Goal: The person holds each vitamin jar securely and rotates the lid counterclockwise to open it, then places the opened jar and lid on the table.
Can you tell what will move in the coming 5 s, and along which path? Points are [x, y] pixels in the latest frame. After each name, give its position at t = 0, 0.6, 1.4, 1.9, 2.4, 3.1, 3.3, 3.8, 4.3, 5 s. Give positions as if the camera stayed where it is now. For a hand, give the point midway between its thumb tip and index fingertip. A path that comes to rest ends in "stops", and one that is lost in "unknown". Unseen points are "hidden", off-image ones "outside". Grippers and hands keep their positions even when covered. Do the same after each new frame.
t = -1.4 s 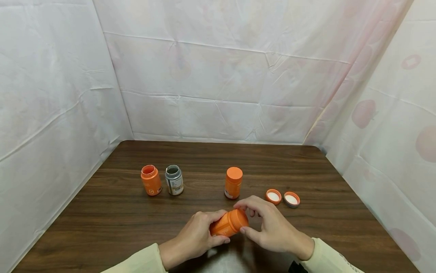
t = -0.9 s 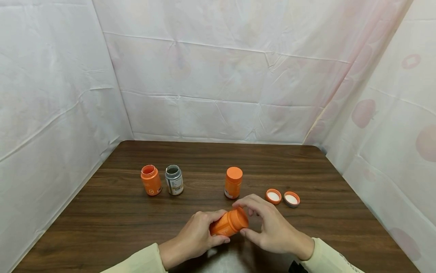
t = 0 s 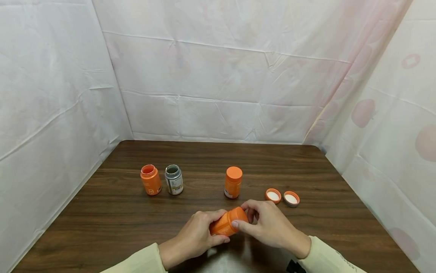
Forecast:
orange vitamin jar: [223, 224] [223, 224] [224, 224] [226, 224] [226, 222] [226, 220] [225, 219] [222, 216] [219, 213] [212, 205]
orange lid with white liner: [240, 217] [241, 218] [244, 217] [248, 216] [251, 214] [255, 211] [257, 209] [262, 207] [268, 206] [279, 205]
left hand: [231, 232] [231, 232] [230, 232] [231, 231] [230, 229] [229, 227] [228, 225] [224, 221] [221, 217] [214, 209]
right hand: [235, 221] [236, 222] [241, 222] [246, 220] [250, 219] [255, 217] [257, 214] [261, 211] [269, 210] [280, 208]

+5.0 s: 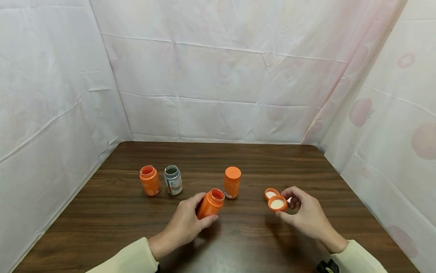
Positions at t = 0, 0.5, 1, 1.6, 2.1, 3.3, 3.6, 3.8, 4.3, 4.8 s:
orange vitamin jar: [211, 205] [201, 199] [187, 197] [176, 198] [171, 199] [168, 200] stops
orange lid with white liner: [277, 204] [283, 205] [289, 205] [293, 207] [294, 210] [295, 215] stops
left hand: [213, 209] [203, 202] [187, 199] [176, 200] [171, 201] [166, 201] [166, 202] [166, 199] [170, 189] [184, 185]
right hand: [279, 208] [284, 209] [290, 209] [294, 211] [296, 215] [300, 218] [298, 214] [296, 211] [289, 207] [279, 206]

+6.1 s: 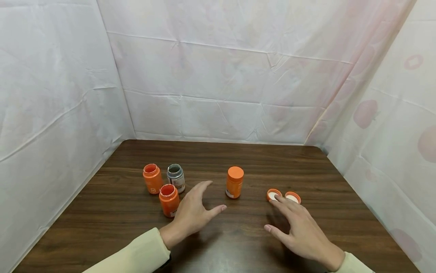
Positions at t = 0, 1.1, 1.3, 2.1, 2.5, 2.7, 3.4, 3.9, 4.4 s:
left hand: [218, 195] [227, 187] [227, 186] [231, 183] [234, 182] [234, 181] [234, 181] [233, 182] [230, 187]
right hand: [267, 214] [261, 219] stops

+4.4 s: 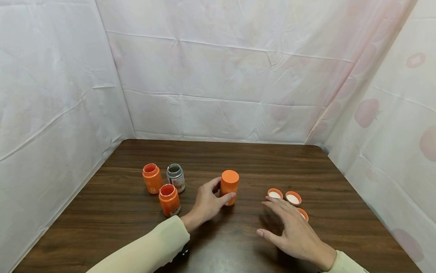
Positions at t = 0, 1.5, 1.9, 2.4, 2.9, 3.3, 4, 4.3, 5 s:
orange vitamin jar with orange lid: [229, 187] [227, 200] [227, 202] [229, 207] [234, 212] [238, 216] [243, 221] stops
left hand: [231, 187] [230, 202] [229, 204] [231, 209] [236, 216] [239, 222] [244, 228] stops
right hand: [259, 218] [258, 218] [258, 218] [257, 216] [255, 216] [254, 217] [249, 221] stops

